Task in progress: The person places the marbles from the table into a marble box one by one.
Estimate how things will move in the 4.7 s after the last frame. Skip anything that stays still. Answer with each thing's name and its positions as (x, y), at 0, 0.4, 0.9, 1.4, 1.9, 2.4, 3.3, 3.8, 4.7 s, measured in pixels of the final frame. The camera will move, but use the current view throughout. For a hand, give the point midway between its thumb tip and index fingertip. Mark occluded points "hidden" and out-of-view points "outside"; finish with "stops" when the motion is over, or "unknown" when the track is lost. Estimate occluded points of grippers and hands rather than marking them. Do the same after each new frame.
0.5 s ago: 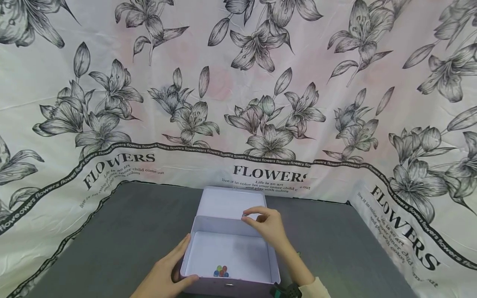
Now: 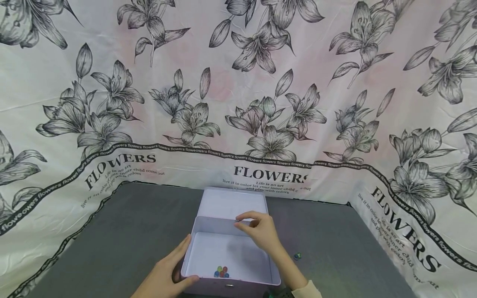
blue marble: (236, 221) (234, 227) (234, 240) (235, 246) (217, 271) stops
right hand: (240, 220) (238, 227) (238, 241) (239, 247) (238, 241) (242, 228) (287, 229) (303, 240) (302, 256)

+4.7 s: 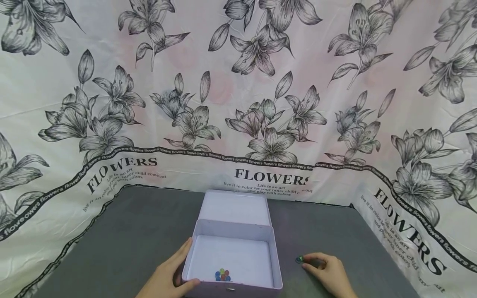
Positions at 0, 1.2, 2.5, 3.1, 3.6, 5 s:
green marble: (300, 258) (300, 255) (282, 225) (253, 220) (236, 221) (218, 269)
right hand: (304, 259) (304, 253) (285, 225) (258, 220) (241, 220) (240, 240)

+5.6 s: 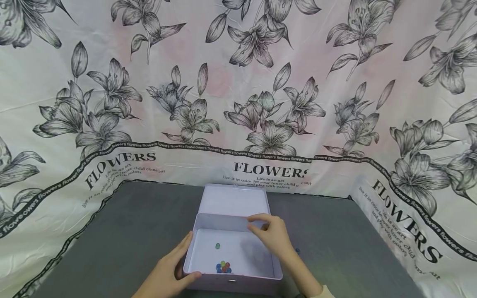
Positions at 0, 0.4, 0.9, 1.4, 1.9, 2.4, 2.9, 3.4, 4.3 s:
blue marble: (297, 251) (297, 251) (297, 251) (297, 251) (297, 251) (296, 249) (292, 243) (283, 224) (237, 214)
right hand: (252, 222) (277, 221) (297, 236) (301, 248) (299, 249) (299, 248) (295, 242) (286, 224) (242, 214)

